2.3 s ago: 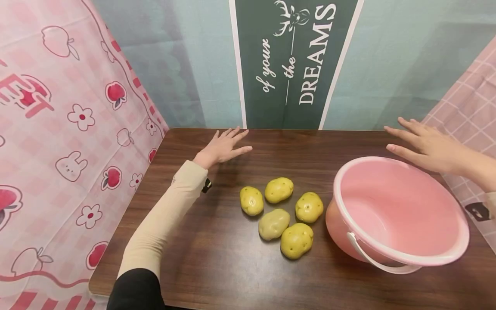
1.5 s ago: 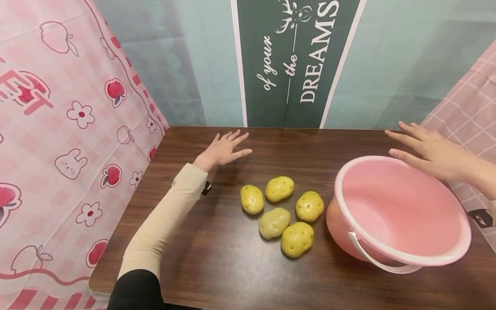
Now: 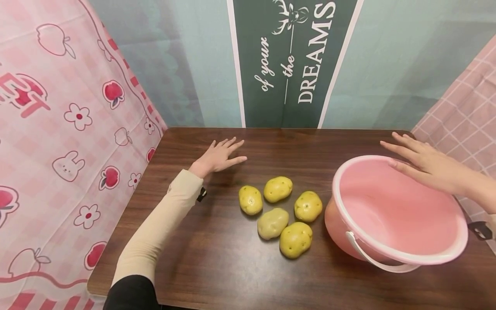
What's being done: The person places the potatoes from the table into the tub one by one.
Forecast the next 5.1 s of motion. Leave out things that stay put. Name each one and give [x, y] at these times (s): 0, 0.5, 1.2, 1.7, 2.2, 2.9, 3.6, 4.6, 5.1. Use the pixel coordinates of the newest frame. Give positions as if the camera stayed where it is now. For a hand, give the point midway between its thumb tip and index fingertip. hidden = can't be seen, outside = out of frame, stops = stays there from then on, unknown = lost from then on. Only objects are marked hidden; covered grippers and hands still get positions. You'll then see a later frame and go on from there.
right hand: [397, 154] [397, 158] [396, 163] [396, 165] stops

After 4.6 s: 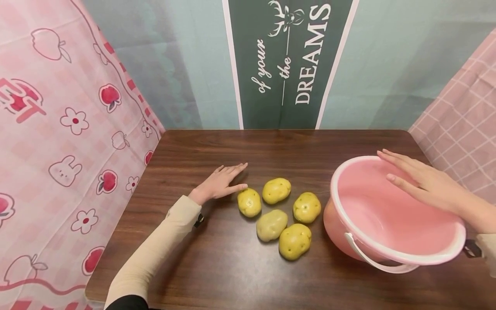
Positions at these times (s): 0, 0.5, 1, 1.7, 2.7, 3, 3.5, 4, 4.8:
left hand: [250, 176] [252, 181] [253, 189] [254, 197] [260, 206] stops

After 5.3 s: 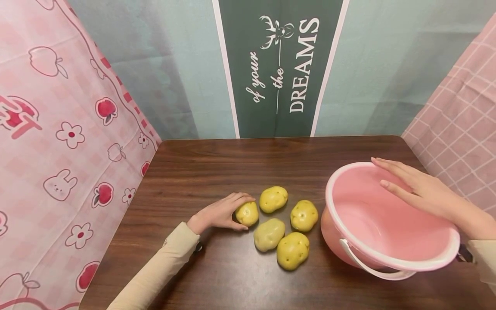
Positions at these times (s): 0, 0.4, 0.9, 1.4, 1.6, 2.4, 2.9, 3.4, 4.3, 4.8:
yellow potato: [246, 213] [247, 213] [249, 210] [251, 208] [253, 208] [260, 209] [264, 208] [265, 206] [271, 203] [274, 200]

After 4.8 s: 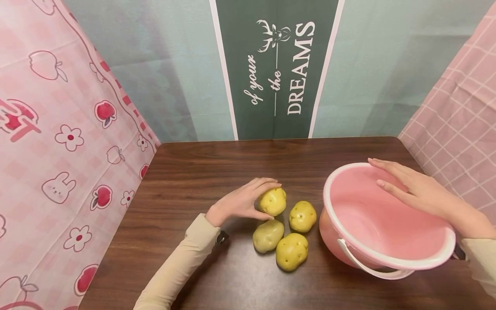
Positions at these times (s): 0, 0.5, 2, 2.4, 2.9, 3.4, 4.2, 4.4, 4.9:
yellow potato: [272, 201] [276, 200] [284, 197] [287, 196] [291, 194] [295, 192] [301, 190] [303, 188] [306, 186]
left hand: [282, 204] [286, 203] [295, 200] [297, 199] [302, 198] [305, 196] [311, 192] [314, 192] [318, 190]

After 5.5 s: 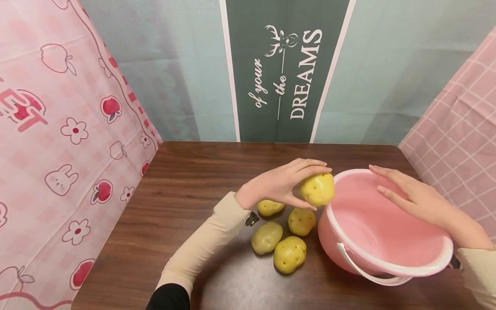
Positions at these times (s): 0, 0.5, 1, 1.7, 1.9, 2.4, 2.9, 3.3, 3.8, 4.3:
yellow potato: [317, 189] [323, 189] [331, 191] [340, 196] [342, 197] [345, 197] [351, 200] [348, 210] [338, 222] [338, 222]
left hand: [328, 192] [335, 193] [344, 196] [352, 201] [353, 201] [359, 200] [365, 204] [369, 203] [361, 198] [353, 198]

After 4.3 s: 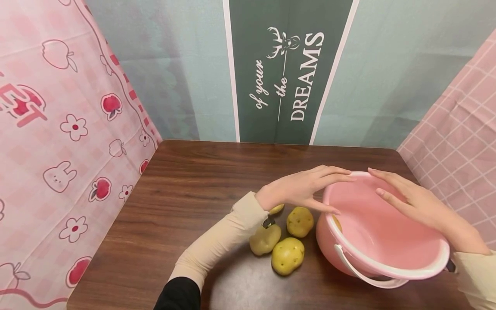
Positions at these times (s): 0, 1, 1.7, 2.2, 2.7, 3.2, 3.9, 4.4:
left hand: [353, 200] [345, 199] [337, 198] [327, 195] [322, 194] [319, 194] [311, 195] [306, 196]

